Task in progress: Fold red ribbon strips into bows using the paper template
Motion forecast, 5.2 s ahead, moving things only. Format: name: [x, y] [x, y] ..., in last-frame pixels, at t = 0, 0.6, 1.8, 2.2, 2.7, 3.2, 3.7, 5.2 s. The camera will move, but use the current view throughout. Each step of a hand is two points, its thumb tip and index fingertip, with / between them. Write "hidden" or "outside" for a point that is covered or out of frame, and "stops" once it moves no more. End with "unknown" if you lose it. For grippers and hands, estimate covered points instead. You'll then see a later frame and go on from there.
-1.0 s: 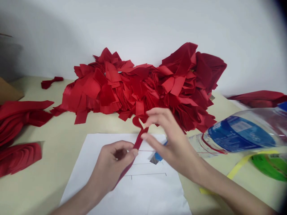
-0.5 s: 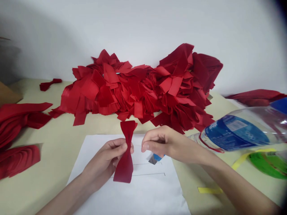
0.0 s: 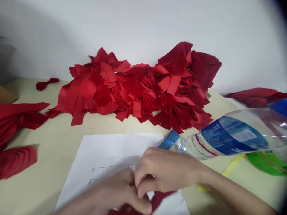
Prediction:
red ribbon bow: [146, 204] [142, 188] [132, 154] [133, 151] [132, 151] [128, 153] [126, 151] [130, 150]
clear water bottle with blue label: [238, 134] [241, 134] [246, 135] [243, 134] [237, 134] [230, 124] [228, 126] [228, 126]
blue utility knife: [168, 142] [168, 142] [168, 142] [168, 142] [168, 142] [168, 142] [150, 148] [147, 128]
left hand: [147, 206]/[144, 204] [141, 195]/[140, 194] [133, 147]/[132, 153] [134, 146]/[134, 151] [134, 148]/[135, 147] [132, 144]/[136, 144] [129, 142]/[131, 147] [132, 142]/[133, 146]
right hand: [143, 189]/[145, 196] [146, 171]/[141, 179] [135, 152]/[130, 151] [135, 151]/[133, 149] [135, 148]/[143, 153] [151, 143]/[150, 144] [150, 152]/[151, 152] [131, 145]/[134, 150]

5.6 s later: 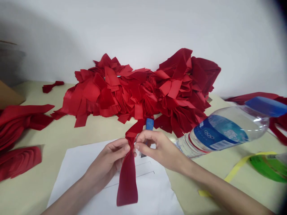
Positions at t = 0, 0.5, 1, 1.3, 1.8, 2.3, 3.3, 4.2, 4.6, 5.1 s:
left hand: [132, 144]/[132, 149] [133, 145]/[136, 147] [138, 154]/[137, 152] [136, 151]/[136, 150] [136, 152]/[133, 150] [135, 152]/[133, 148] [134, 146]/[134, 148] [130, 141]/[130, 147] [130, 141]/[127, 143] [132, 145]/[131, 149]
right hand: [135, 144]/[136, 149] [134, 144]/[138, 149] [142, 150]/[143, 153] [146, 147]/[147, 150] [133, 147]/[138, 152] [137, 145]/[137, 150] [137, 145]/[135, 153] [138, 146]/[139, 152] [141, 138]/[139, 145] [133, 150]/[133, 156]

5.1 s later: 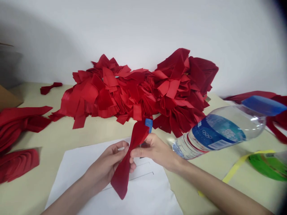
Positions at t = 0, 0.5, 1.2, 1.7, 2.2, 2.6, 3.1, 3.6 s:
red ribbon bow: [129, 153] [131, 153] [131, 156] [134, 156] [133, 148] [131, 141] [130, 134] [133, 136]
left hand: [130, 146]/[130, 150] [134, 152]/[132, 154] [133, 151]/[134, 159] [135, 151]/[140, 161] [130, 151]/[130, 146] [117, 147]/[116, 150] [110, 136]/[110, 132] [110, 137]/[110, 136]
right hand: [131, 151]/[131, 157] [130, 149]/[133, 152] [134, 149]/[135, 151] [139, 145]/[137, 148] [143, 149]/[138, 142] [147, 138]/[146, 138] [152, 131]/[149, 127] [156, 130]/[155, 128]

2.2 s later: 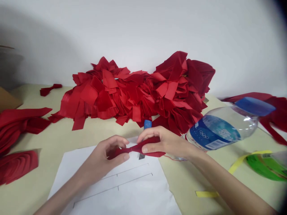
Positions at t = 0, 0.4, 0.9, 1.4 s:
red ribbon bow: [132, 149] [130, 143] [129, 135] [132, 137]
left hand: [129, 152]/[129, 147] [116, 148]/[115, 152] [109, 137]/[109, 133] [109, 138]/[110, 137]
right hand: [142, 150]/[137, 143] [146, 139]/[145, 139] [151, 132]/[148, 128] [154, 132]/[154, 130]

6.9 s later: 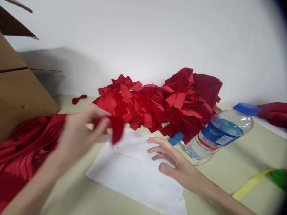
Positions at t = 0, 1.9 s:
clear water bottle with blue label: [219, 133] [239, 145]
left hand: [106, 120]/[106, 121] [124, 156]/[122, 161]
right hand: [156, 165]/[150, 141] [243, 144]/[245, 142]

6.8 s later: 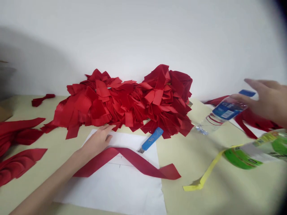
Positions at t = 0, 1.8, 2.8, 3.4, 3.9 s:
long red ribbon strip: [128, 154] [153, 147] [138, 153] [144, 157] [126, 184]
white paper template: [117, 170] [130, 179] stops
left hand: [112, 133]/[116, 127] [85, 160]/[91, 149] [124, 158]/[128, 162] [129, 169]/[133, 176] [106, 169]/[118, 167]
right hand: [230, 94]/[249, 80] [209, 142]/[208, 143] [156, 152]/[155, 147] [134, 183]/[125, 177] [164, 180]/[165, 193]

